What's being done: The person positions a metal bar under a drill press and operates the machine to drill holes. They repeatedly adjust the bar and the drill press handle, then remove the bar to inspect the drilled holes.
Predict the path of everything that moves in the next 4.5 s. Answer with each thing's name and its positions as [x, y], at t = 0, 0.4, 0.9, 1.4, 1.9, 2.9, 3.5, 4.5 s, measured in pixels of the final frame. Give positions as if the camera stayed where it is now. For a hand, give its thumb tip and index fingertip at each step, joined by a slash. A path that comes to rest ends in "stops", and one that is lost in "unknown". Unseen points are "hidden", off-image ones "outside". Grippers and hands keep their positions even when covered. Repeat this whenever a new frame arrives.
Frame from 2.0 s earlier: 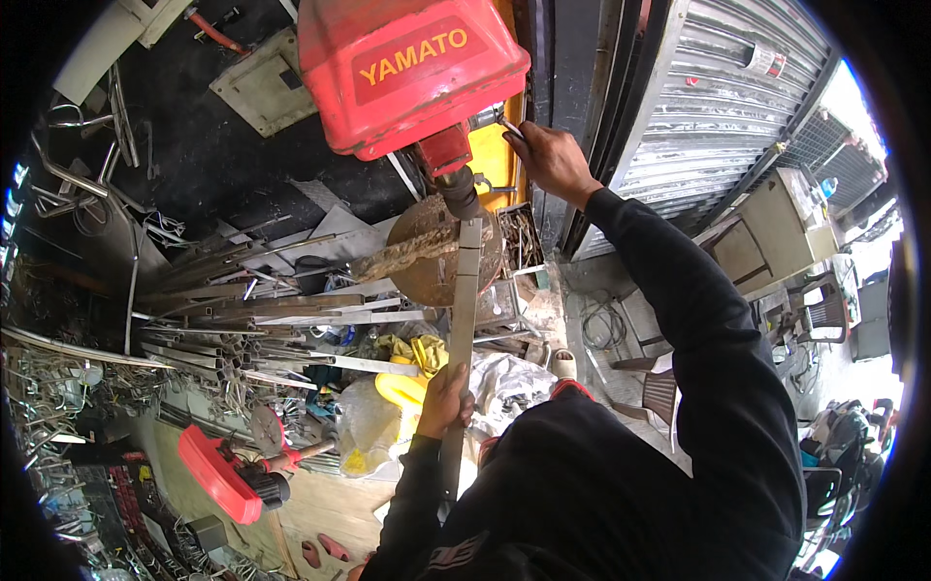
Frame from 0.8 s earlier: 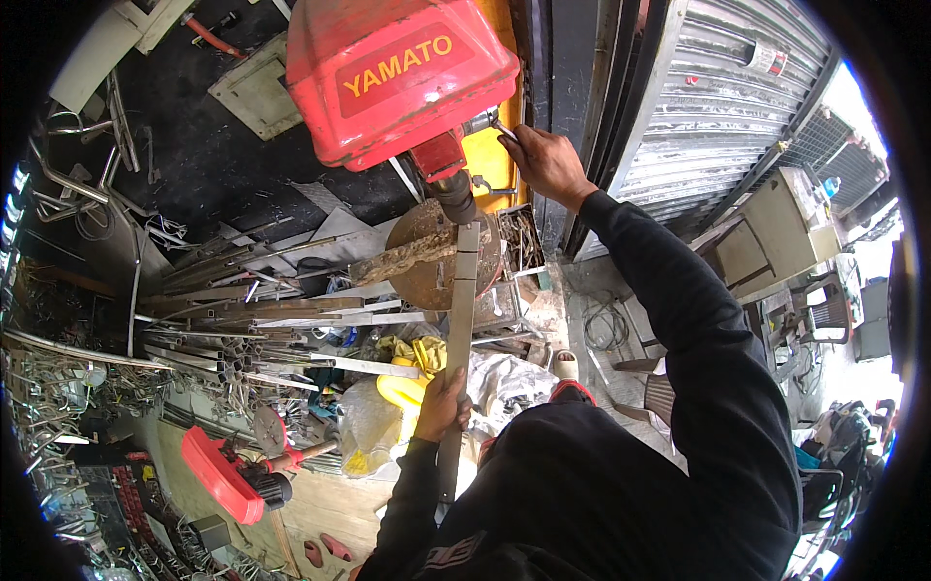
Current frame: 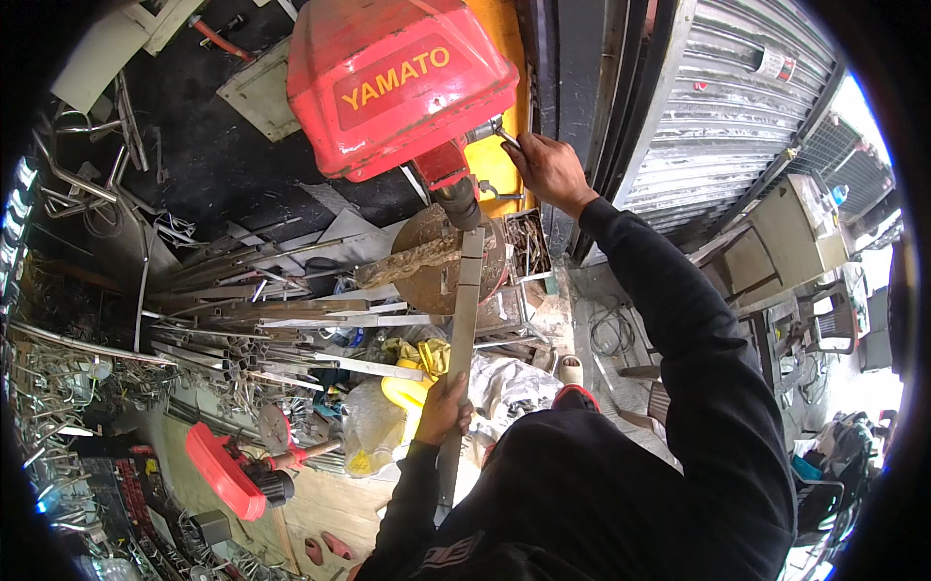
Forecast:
flat metal bar with marked lines: [461, 353] [460, 351] [456, 352] [452, 349] [451, 361] [433, 429] [438, 406] [456, 271]
left hand: [466, 374]/[468, 381] [463, 373]/[464, 382] [460, 374]/[463, 381] [457, 369]/[459, 379] [455, 378]/[460, 382] [438, 445]/[423, 444] [447, 419]/[430, 401] [481, 270]/[478, 247]
right hand: [506, 149]/[525, 154] [501, 146]/[520, 150] [498, 146]/[514, 150] [507, 152]/[523, 154] [518, 94]/[511, 62] [393, 162]/[365, 132] [396, 142]/[379, 113] [625, 358]/[628, 343]

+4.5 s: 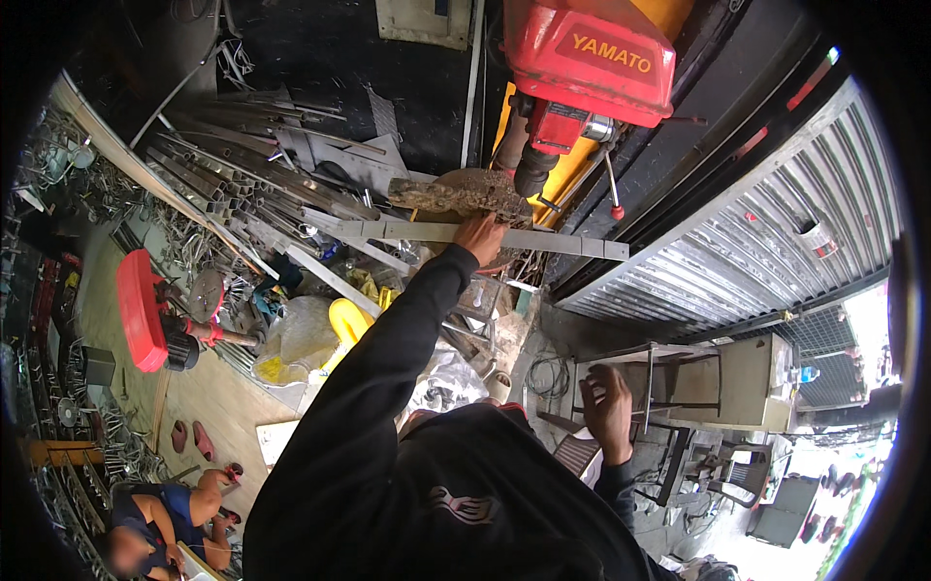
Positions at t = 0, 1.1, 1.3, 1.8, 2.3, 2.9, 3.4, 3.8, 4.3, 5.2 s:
chuck key: hidden hidden hidden hidden hidden [546, 306] [570, 225] [535, 203] [545, 194] hidden
drill chuck: [531, 177] [531, 177] [531, 177] [531, 177] [531, 177] [531, 177] [528, 168] [517, 165] [530, 179] [500, 178]
left hand: [495, 246]/[504, 226] [445, 165]/[441, 155] [407, 249]/[402, 244] [404, 414]/[402, 410] [426, 418]/[423, 416] [415, 379]/[407, 369] [551, 175]/[541, 166] [535, 180]/[533, 169] [550, 196]/[520, 159] [502, 197]/[491, 171]
right hand: [586, 383]/[595, 371] [567, 406]/[574, 397] [529, 373]/[535, 367] [545, 273]/[547, 262] [540, 263]/[547, 260] [543, 308]/[540, 311] [549, 231]/[553, 228] [518, 217]/[530, 205] [510, 224]/[509, 203] [500, 231]/[498, 214]

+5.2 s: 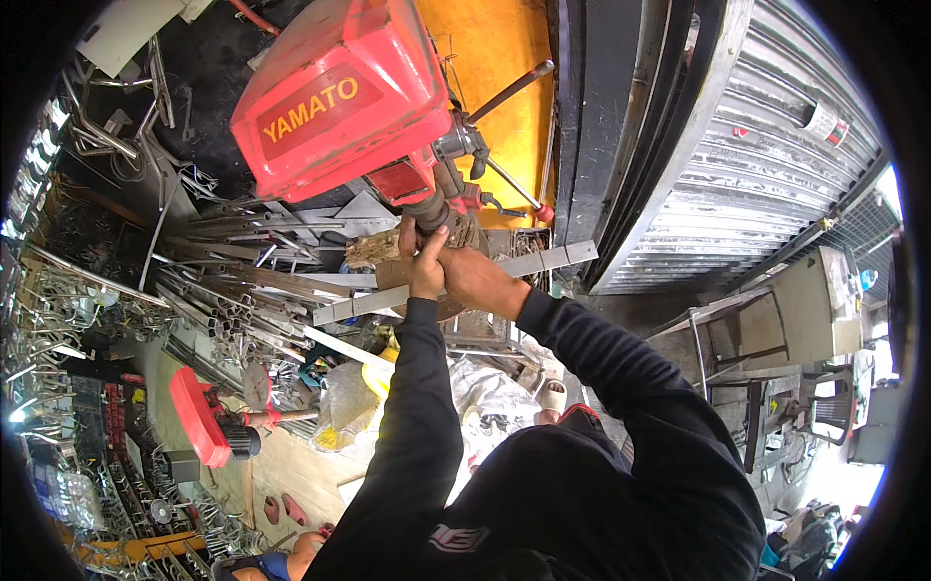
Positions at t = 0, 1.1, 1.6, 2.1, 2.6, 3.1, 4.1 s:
chuck key: hidden [432, 247] [497, 210] [499, 210] [478, 193] [498, 262] [461, 241]
drill chuck: [432, 219] [459, 220] [447, 215] [444, 216] stops
left hand: [443, 237]/[422, 215] [421, 225]/[431, 225] [456, 244]/[437, 203] [456, 242]/[434, 209] [451, 241]/[427, 215] [442, 240]/[421, 204] [462, 247]/[433, 195]
right hand: [444, 277]/[436, 262] [431, 263]/[434, 256] [475, 244]/[485, 216] [485, 246]/[487, 220] [444, 233]/[472, 203] [500, 268]/[508, 258] [460, 255]/[454, 248]

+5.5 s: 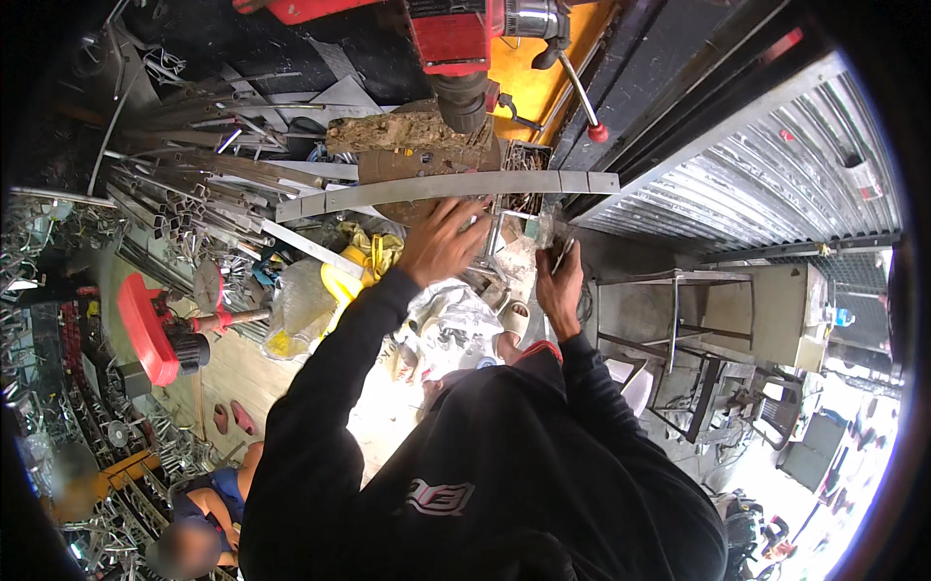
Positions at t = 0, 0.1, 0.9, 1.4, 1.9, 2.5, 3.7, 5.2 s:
chuck key: [560, 254] [564, 270] [581, 320] [542, 152] [539, 162] [518, 120] hidden [464, 359]
left hand: [474, 239]/[478, 227] [463, 269]/[459, 264] [451, 240]/[451, 245] [433, 217]/[412, 195] [423, 190]/[409, 163] [391, 242]/[383, 220] [503, 204]/[497, 202] [425, 224]/[427, 218]
right hand: [541, 253]/[556, 252] [544, 273]/[557, 269] [569, 332]/[577, 329] [517, 180]/[536, 144] [520, 174]/[528, 144] [502, 131]/[517, 124] [533, 298]/[540, 288] [459, 362]/[465, 360]

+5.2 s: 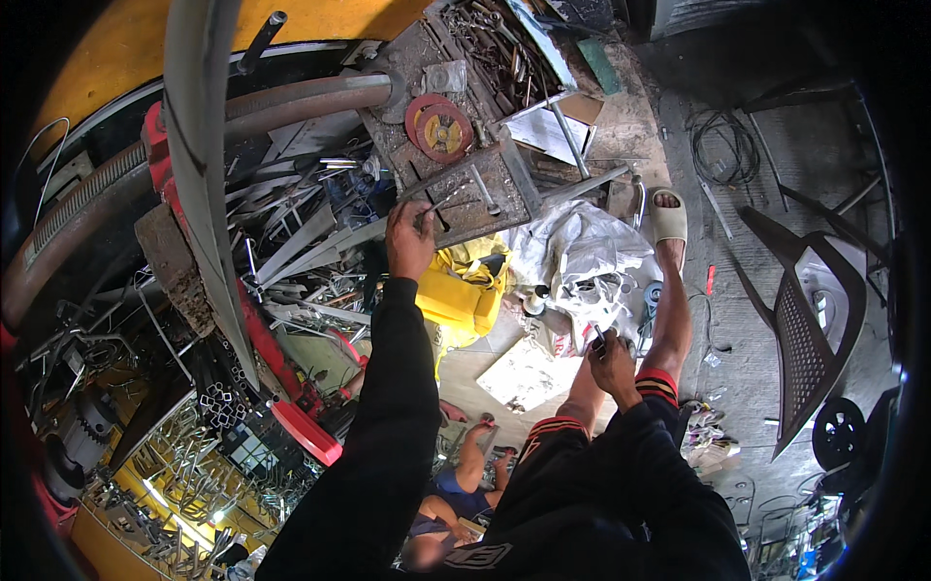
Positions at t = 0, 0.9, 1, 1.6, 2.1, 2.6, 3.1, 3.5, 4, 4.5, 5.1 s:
chuck key: [599, 343] [614, 310] [615, 309] [632, 261] [677, 237] [707, 246] [695, 253] [704, 252] [700, 253] [701, 261] [705, 259]
twist drill bit: [448, 196] [578, 288] [577, 287] [594, 266] [512, 78] [508, 74] hidden hidden hidden hidden hidden
left hand: [430, 214]/[425, 207] [570, 291]/[556, 283] [577, 292]/[563, 284] [593, 286]/[593, 262] [514, 103]/[499, 100] [514, 77]/[503, 83] [491, 90]/[494, 94] [506, 70]/[493, 75] [525, 68]/[513, 76] [501, 52]/[481, 53] [462, 58]/[456, 55]
right hand: [593, 350]/[602, 342] [584, 310]/[598, 297] [582, 306]/[595, 291] [597, 280]/[607, 261] [651, 245]/[655, 239] [692, 256]/[695, 243] [681, 261]/[682, 252] [692, 259]/[692, 254] [687, 263]/[690, 263] [689, 271]/[690, 266] [690, 271]/[691, 261]

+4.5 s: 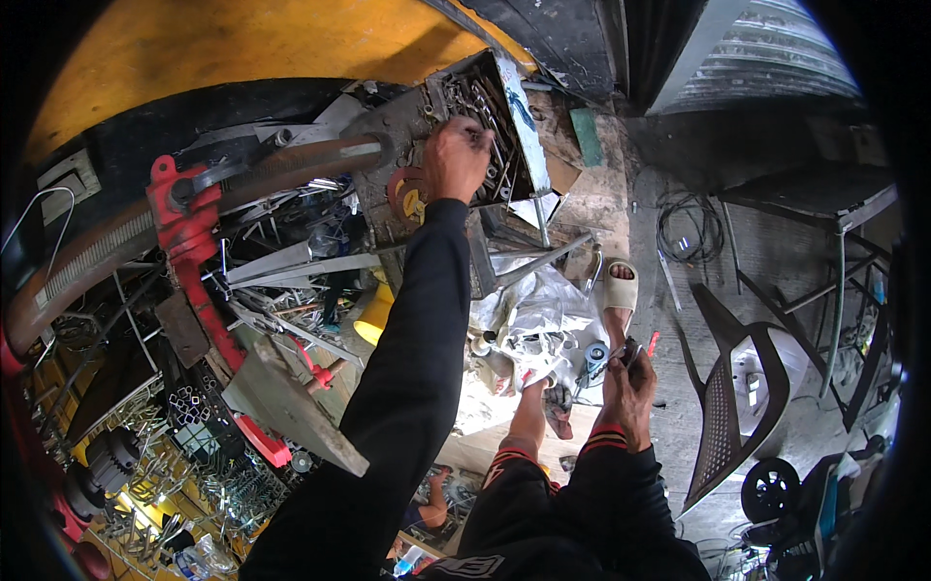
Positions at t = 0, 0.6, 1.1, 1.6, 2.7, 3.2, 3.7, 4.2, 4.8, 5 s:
chuck key: [628, 353] [631, 353] [615, 353] [562, 398] [580, 295] [410, 522] [71, 398] [71, 479] [56, 412] [91, 423]
drill chuck: [112, 458] [112, 458] [112, 458] [112, 458] [112, 458] [112, 458] [109, 439] stops
shiny silver drill bit: hidden [448, 133] [510, 315] [525, 433] [380, 421] [199, 404] [204, 335] [202, 354] [192, 333] [188, 304]
left hand: [490, 134]/[471, 131] [451, 144]/[446, 137] [534, 311]/[533, 293] [518, 433]/[529, 423] [381, 429]/[392, 409] [188, 410]/[178, 380] [180, 341]/[176, 301] [181, 357]/[174, 327] [178, 341]/[172, 308] [190, 320]/[183, 287]
right hand: [614, 360]/[618, 355] [615, 362]/[619, 352] [590, 359]/[599, 348] [529, 419]/[536, 407] [549, 267]/[571, 255] [381, 503]/[393, 488] [130, 406]/[88, 391] [129, 467]/[102, 466] [106, 420]/[78, 405] [128, 434]/[93, 416]

